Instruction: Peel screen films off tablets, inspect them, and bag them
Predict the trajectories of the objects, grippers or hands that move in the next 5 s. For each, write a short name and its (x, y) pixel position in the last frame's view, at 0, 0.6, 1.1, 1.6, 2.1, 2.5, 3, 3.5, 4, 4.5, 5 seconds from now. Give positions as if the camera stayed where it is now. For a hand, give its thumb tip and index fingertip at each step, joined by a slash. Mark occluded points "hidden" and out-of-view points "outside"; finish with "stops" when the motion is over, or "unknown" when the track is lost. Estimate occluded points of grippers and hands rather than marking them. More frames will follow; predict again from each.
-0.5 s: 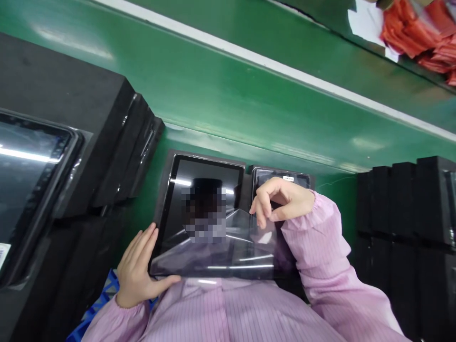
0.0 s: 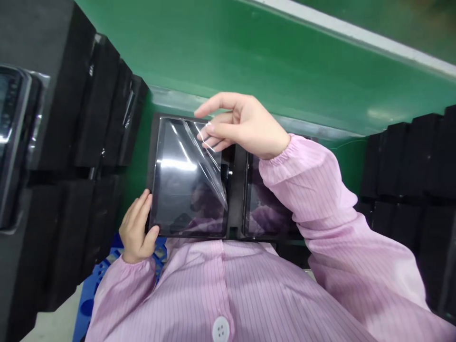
clear screen film with label: (196, 171) (174, 176) (160, 175) (193, 178) (195, 182) stops
clear screen film with label: (271, 198) (271, 198) (271, 198) (271, 198) (271, 198) (271, 198) (266, 181) (253, 182) (276, 192) (277, 192) (307, 204)
left hand: (157, 222)/(150, 197) (153, 221)/(149, 197) (153, 221)/(150, 196) (187, 222)/(197, 200) (251, 241)/(256, 222) (266, 240)/(261, 237) (243, 221)/(235, 221) (246, 236)/(245, 242) (249, 233)/(256, 229) (238, 203)/(236, 183) (225, 194)/(229, 175)
right hand: (201, 133)/(197, 117) (193, 115)/(185, 100) (209, 119)/(198, 98) (285, 122)/(283, 111) (294, 145)/(293, 133) (322, 143)/(315, 133) (335, 150)/(327, 145) (328, 154)/(318, 151) (346, 147)/(310, 155) (313, 163)/(312, 163) (331, 167)/(335, 172)

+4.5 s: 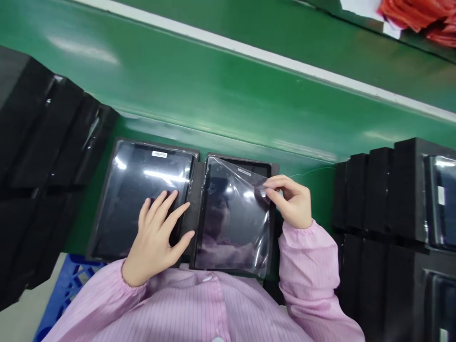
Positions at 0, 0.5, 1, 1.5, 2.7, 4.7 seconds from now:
dark gray tablet: (144, 201) (144, 201) (144, 201) (150, 204) (124, 220) (206, 183)
dark gray tablet: (235, 216) (235, 216) (235, 216) (236, 214) (177, 221) (216, 189)
clear screen film with label: (144, 201) (144, 201) (144, 201) (150, 204) (119, 220) (194, 189)
clear screen film with label: (234, 217) (260, 231) (255, 228) (238, 212) (187, 214) hidden
left hand: (188, 226)/(187, 205) (171, 217)/(179, 197) (159, 221)/(159, 195) (115, 222)/(111, 197) (101, 210)/(133, 198) unknown
right hand: (265, 189)/(263, 189) (279, 195)/(284, 200) (275, 188)/(279, 192) (247, 222)/(266, 207) (207, 218)/(214, 194) (205, 72)/(234, 12)

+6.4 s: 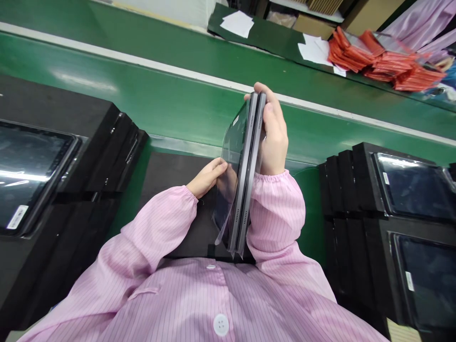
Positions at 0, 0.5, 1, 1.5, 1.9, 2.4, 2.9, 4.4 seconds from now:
dark gray tablet: (237, 173) (237, 175) (235, 181) (235, 180) (237, 181) (238, 185) (236, 190) (237, 223)
dark gray tablet: (251, 174) (250, 177) (248, 181) (248, 182) (250, 183) (251, 187) (249, 193) (252, 229)
clear screen film with label: (230, 173) (230, 175) (228, 180) (228, 180) (230, 181) (230, 184) (229, 190) (231, 216)
clear screen film with label: hidden (254, 180) (252, 182) (253, 181) (256, 175) (258, 177) (258, 179) (266, 220)
left hand: (229, 162)/(227, 169) (230, 165)/(231, 168) (231, 164)/(231, 168) (229, 165)/(231, 167) (230, 168)/(232, 165) (230, 171)/(233, 165) (233, 174)/(230, 162) (236, 194)/(236, 174)

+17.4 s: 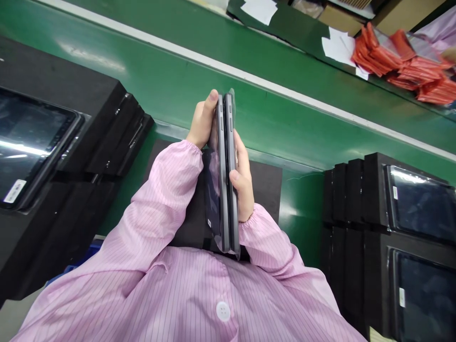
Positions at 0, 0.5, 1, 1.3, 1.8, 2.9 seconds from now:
dark gray tablet: (217, 175) (217, 175) (219, 181) (224, 183) (225, 177) (226, 176)
dark gray tablet: (232, 175) (230, 175) (232, 181) (239, 183) (240, 176) (241, 175)
clear screen film with label: (235, 171) (236, 171) (239, 175) (245, 177) (245, 171) (245, 170)
right hand: (232, 169)/(230, 130) (236, 174)/(230, 134) (236, 186)/(236, 139) (243, 186)/(241, 139) (250, 170)/(240, 135) (249, 168)/(238, 136)

